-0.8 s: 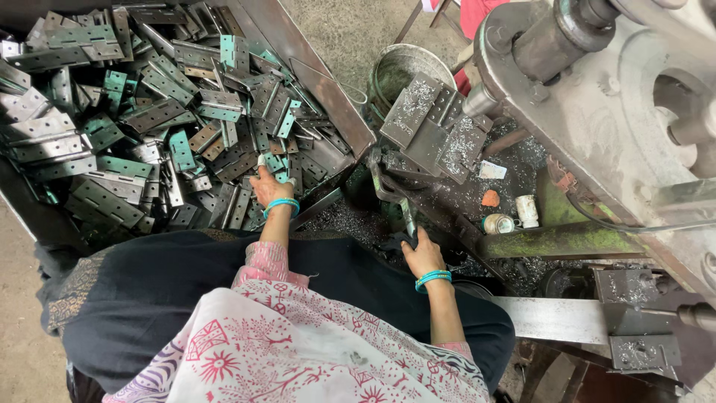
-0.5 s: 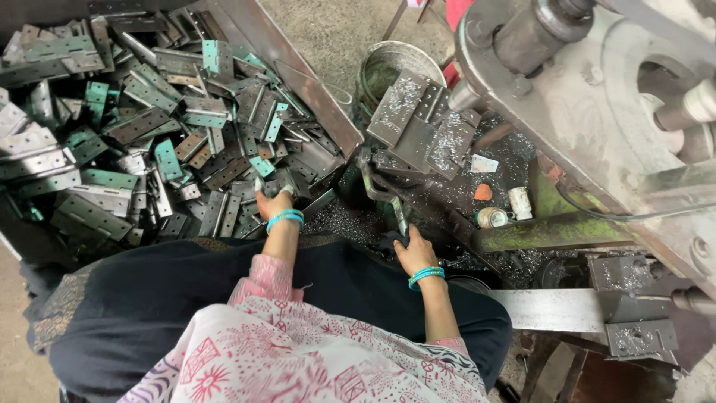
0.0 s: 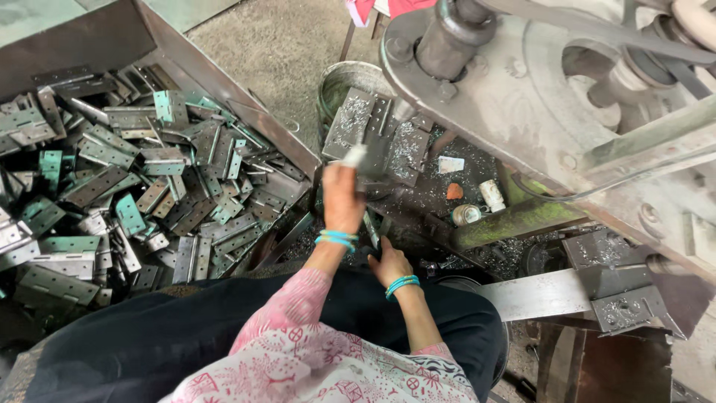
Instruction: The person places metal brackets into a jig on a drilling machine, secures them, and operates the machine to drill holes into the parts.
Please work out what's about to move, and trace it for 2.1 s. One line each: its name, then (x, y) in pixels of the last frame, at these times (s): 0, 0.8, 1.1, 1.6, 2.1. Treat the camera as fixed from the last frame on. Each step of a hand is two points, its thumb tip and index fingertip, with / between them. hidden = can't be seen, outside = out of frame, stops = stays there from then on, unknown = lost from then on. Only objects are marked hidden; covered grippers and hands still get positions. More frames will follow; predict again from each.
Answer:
steel hinge bracket: (371, 159) (368, 155) (372, 152) (372, 144) (375, 132)
steel hinge bracket: (381, 116) (381, 116) (381, 116) (381, 116) (382, 100)
left hand: (354, 190)/(353, 158) (374, 184)/(372, 169) (378, 177)/(373, 166) (370, 170)/(368, 160) (371, 159)/(370, 148)

